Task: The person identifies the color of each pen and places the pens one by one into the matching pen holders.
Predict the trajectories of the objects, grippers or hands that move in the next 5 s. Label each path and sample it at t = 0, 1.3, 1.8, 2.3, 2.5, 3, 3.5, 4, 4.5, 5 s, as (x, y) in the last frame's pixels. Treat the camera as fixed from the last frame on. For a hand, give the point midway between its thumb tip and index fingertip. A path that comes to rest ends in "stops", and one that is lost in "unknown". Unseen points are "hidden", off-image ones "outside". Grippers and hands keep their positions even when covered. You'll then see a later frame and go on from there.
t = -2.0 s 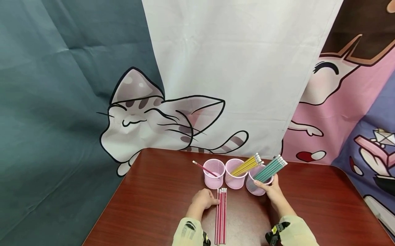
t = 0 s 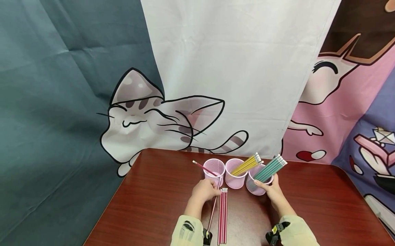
red pencil: (214, 206) (210, 164) (206, 162) (207, 168) (207, 169) (206, 168) (206, 168) hidden hidden hidden
left hand: (217, 194) (207, 157) (201, 158) (203, 166) (203, 168) (201, 169) (199, 173) (213, 199) (218, 205) (218, 206)

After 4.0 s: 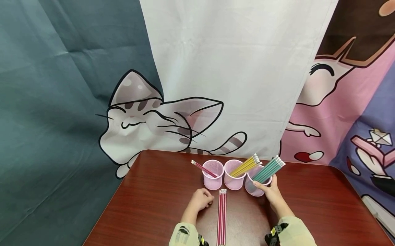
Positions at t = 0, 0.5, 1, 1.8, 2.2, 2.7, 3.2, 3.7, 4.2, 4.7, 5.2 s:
red pencil: (219, 217) (219, 217) (218, 218) (215, 218) (215, 216) (216, 209) (218, 202) (219, 185) (213, 168) (205, 167) (206, 171)
left hand: (212, 200) (217, 206) (217, 207) (216, 206) (217, 205) (218, 199) (221, 191) (219, 177) (211, 165) (200, 164) (201, 171)

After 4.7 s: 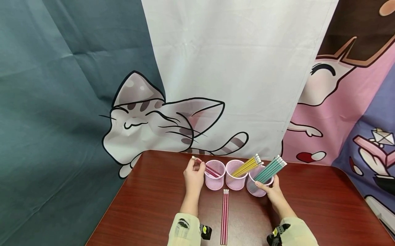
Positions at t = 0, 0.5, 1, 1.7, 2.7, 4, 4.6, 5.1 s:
red pencil: (223, 217) (223, 217) (223, 217) (223, 217) (222, 217) (220, 207) (221, 192) (217, 176)
left hand: (202, 164) (203, 171) (202, 171) (204, 179) (219, 208) (222, 201) (221, 185) (216, 174)

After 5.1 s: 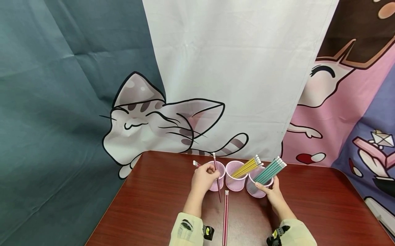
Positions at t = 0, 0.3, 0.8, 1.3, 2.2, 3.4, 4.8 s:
red pencil: (217, 177) (214, 170) (207, 163) (207, 171) (207, 171) hidden hidden
red pencil: (225, 219) (225, 219) (225, 219) (225, 219) (225, 219) (222, 219) (225, 203)
left hand: (216, 174) (211, 168) (204, 162) (205, 173) (205, 176) (221, 210) (225, 195)

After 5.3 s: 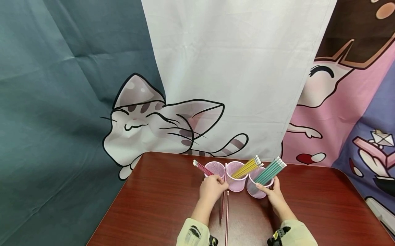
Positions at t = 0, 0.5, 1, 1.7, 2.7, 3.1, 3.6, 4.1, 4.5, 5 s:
red pencil: (223, 192) (215, 170) (204, 169) (206, 172) (207, 173) hidden hidden hidden hidden hidden
left hand: (224, 186) (215, 171) (200, 166) (202, 173) (203, 174) (206, 182) (225, 204) (228, 210) stops

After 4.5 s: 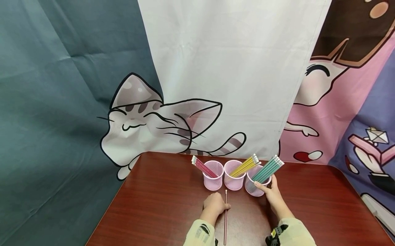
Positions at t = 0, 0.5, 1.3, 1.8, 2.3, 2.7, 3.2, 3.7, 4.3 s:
red pencil: (225, 218) (224, 217) (223, 211) (224, 201) (223, 194) (214, 171) (203, 166) (205, 169) (205, 170)
left hand: (225, 208) (224, 208) (226, 204) (227, 195) (225, 187) (213, 171) (199, 164) (201, 170) (203, 175)

